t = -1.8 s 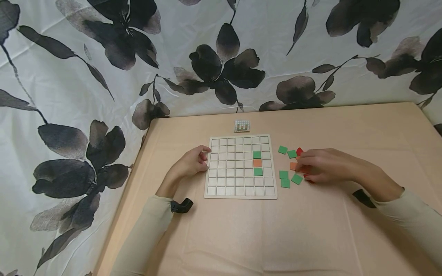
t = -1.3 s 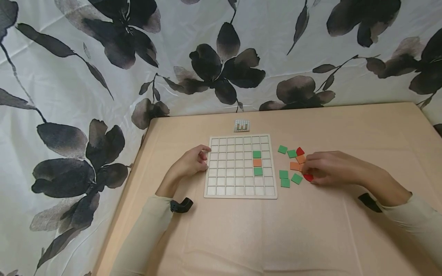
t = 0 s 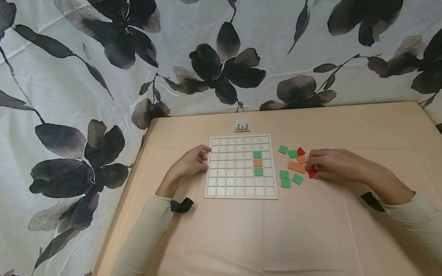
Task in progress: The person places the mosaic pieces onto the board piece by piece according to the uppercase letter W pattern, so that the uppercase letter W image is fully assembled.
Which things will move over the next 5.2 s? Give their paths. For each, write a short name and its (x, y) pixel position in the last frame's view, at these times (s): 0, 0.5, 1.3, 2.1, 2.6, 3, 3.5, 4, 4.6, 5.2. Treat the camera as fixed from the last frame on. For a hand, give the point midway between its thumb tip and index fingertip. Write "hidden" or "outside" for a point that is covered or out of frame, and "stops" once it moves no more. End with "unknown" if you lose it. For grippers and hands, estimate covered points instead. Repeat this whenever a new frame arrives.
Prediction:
red quarter-circle tile: (312, 173) (313, 175) (307, 171) (299, 169) (291, 169) (281, 170) (271, 172) (264, 176) (260, 180) (258, 181)
right hand: (313, 176) (314, 177) (308, 173) (297, 172) (290, 172) (280, 172) (269, 175) (263, 177) (260, 180) (258, 182)

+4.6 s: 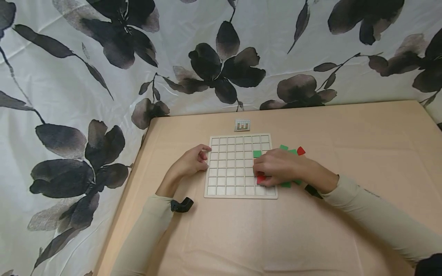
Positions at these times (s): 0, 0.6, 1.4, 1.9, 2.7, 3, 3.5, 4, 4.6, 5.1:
right hand: (260, 180) (259, 182) (264, 177) (271, 166) (281, 154) (283, 153) stops

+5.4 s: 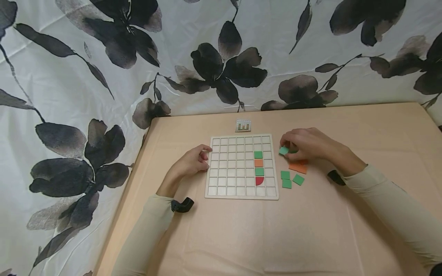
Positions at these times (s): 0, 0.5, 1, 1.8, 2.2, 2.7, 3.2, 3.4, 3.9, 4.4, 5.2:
green square tile: (283, 151) (280, 152) (275, 156) (265, 164) (260, 168) (256, 173) (252, 178) (251, 179) stops
right hand: (285, 152) (280, 154) (275, 158) (264, 166) (260, 169) (255, 174) (252, 179) (252, 180) (251, 182) (250, 183) (262, 173)

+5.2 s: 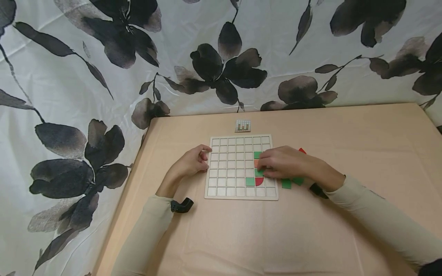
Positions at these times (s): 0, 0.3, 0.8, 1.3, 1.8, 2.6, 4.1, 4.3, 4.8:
right hand: (261, 174) (268, 170) (283, 165) (294, 163) (302, 163) (306, 163) stops

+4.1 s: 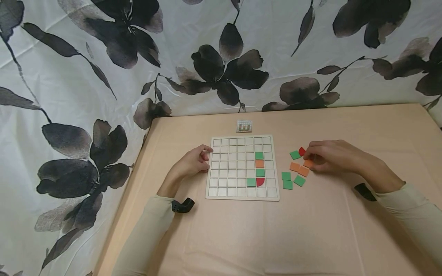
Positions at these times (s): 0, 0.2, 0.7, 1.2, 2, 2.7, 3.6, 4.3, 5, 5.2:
orange square tile: (308, 163) (308, 163) (306, 160) (301, 155) (286, 155) (275, 158) (264, 162) (256, 167) (249, 173) (247, 174)
right hand: (310, 165) (310, 165) (309, 162) (301, 157) (286, 157) (276, 159) (264, 163) (255, 169) (249, 175) (246, 176)

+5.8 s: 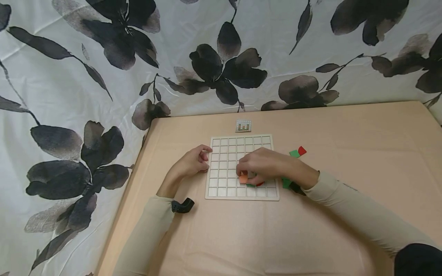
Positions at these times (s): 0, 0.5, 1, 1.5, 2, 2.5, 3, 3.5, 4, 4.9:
right hand: (242, 180) (241, 182) (240, 184) (241, 183) (251, 178) (260, 174) (267, 172) (275, 166) (281, 165) (295, 157)

